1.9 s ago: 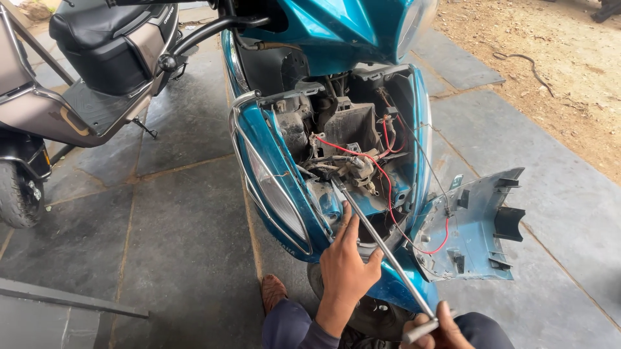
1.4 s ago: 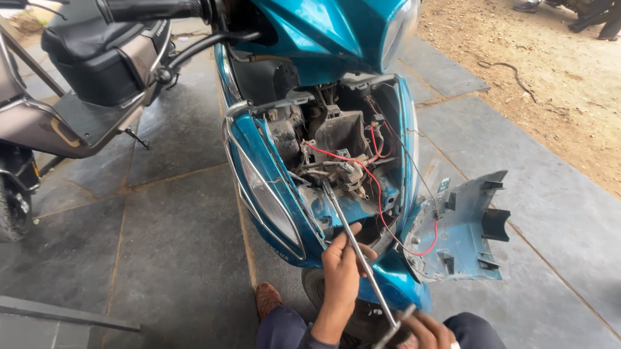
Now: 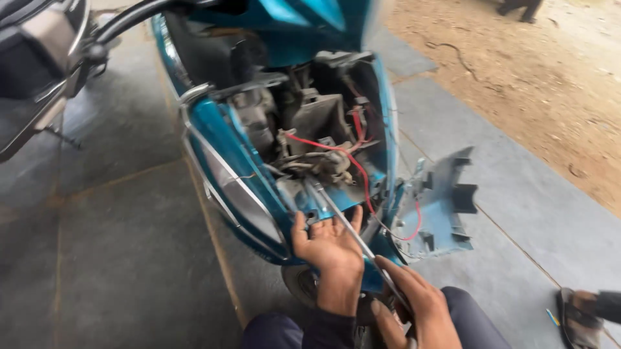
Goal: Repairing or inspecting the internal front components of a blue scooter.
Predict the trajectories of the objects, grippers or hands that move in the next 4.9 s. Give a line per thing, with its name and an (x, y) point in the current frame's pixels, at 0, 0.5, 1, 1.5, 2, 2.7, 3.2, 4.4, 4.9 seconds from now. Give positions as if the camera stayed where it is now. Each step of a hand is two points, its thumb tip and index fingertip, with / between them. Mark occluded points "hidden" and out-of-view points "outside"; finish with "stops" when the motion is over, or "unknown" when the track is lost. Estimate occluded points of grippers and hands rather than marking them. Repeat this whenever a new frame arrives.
metal T-handle socket wrench: (361, 244) (357, 240) (361, 244) (361, 251) (376, 243) (348, 244) (358, 240) (353, 244) (354, 246)
left hand: (294, 219)/(313, 195) (307, 219)/(326, 202) (318, 210)/(322, 204) (321, 207)/(324, 203) (322, 207)/(323, 202) (326, 209)/(328, 202) (320, 208)/(328, 205) stops
right hand: (376, 309)/(379, 260) (394, 299)/(389, 263) (432, 268)/(385, 263) (422, 294)/(386, 272) (418, 305)/(411, 273) (385, 307)/(370, 263) (401, 302)/(393, 265) (385, 298)/(377, 270) (398, 294)/(381, 271)

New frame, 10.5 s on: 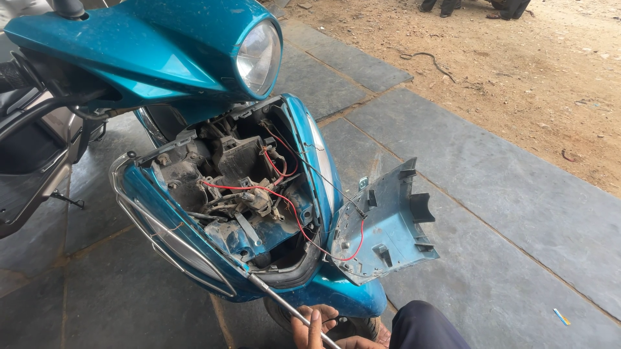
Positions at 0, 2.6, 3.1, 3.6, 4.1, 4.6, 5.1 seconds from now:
metal T-handle socket wrench: (294, 312) outside hidden hidden hidden hidden hidden
left hand: (316, 307)/(312, 308) outside outside outside (251, 285)/(272, 286) (236, 284)/(257, 260) (222, 277)/(253, 255)

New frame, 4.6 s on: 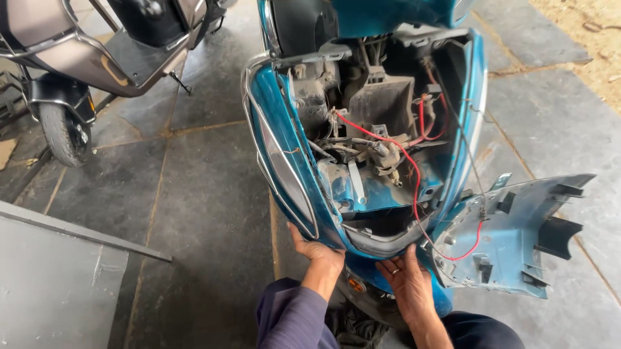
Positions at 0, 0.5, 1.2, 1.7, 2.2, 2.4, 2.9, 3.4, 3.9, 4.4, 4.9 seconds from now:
left hand: (289, 226)/(314, 210) (279, 215)/(314, 204) (275, 215)/(314, 206) (276, 213)/(316, 207) (277, 216)/(316, 208) (276, 215)/(317, 206) (278, 214)/(318, 207) (279, 214)/(320, 207) (278, 217)/(316, 210) (285, 222)/(328, 220) (291, 223)/(333, 229)
right hand: (415, 245)/(394, 244) (413, 242)/(393, 241) (376, 186)/(363, 203) (366, 192)/(362, 205) (369, 192)/(365, 198) (368, 192)/(365, 199) (366, 192)/(365, 201) (366, 191)/(367, 204) (362, 192)/(364, 203) (361, 191)/(361, 202) (369, 194)/(369, 209)

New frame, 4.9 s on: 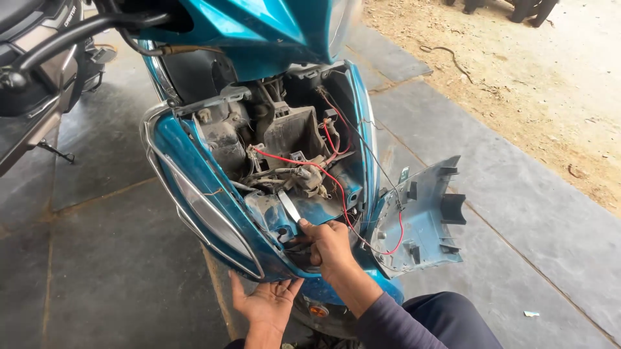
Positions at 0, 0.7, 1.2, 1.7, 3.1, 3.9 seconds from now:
right hand: (303, 219)/(307, 233) (302, 221)/(304, 233) (303, 217)/(303, 230) (305, 219)/(301, 231) (303, 214)/(294, 228) (306, 218)/(300, 227)

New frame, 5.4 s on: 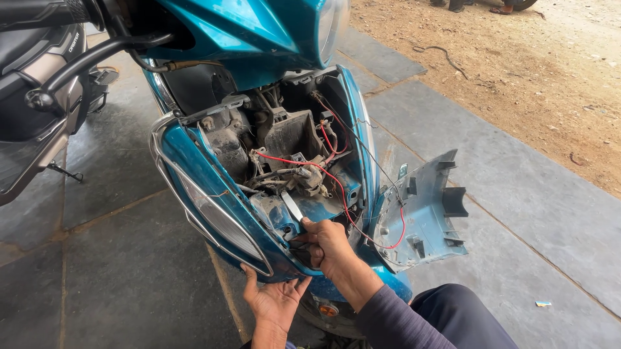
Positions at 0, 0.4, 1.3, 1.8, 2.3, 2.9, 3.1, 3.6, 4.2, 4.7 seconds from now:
left hand: (243, 266)/(281, 261) (243, 267)/(280, 261) (239, 276)/(277, 260) (249, 269)/(281, 252) (239, 279)/(277, 260) (247, 269)/(275, 252) (248, 269)/(275, 254) (248, 268)/(275, 253) (238, 281)/(271, 266) (248, 265)/(275, 250)

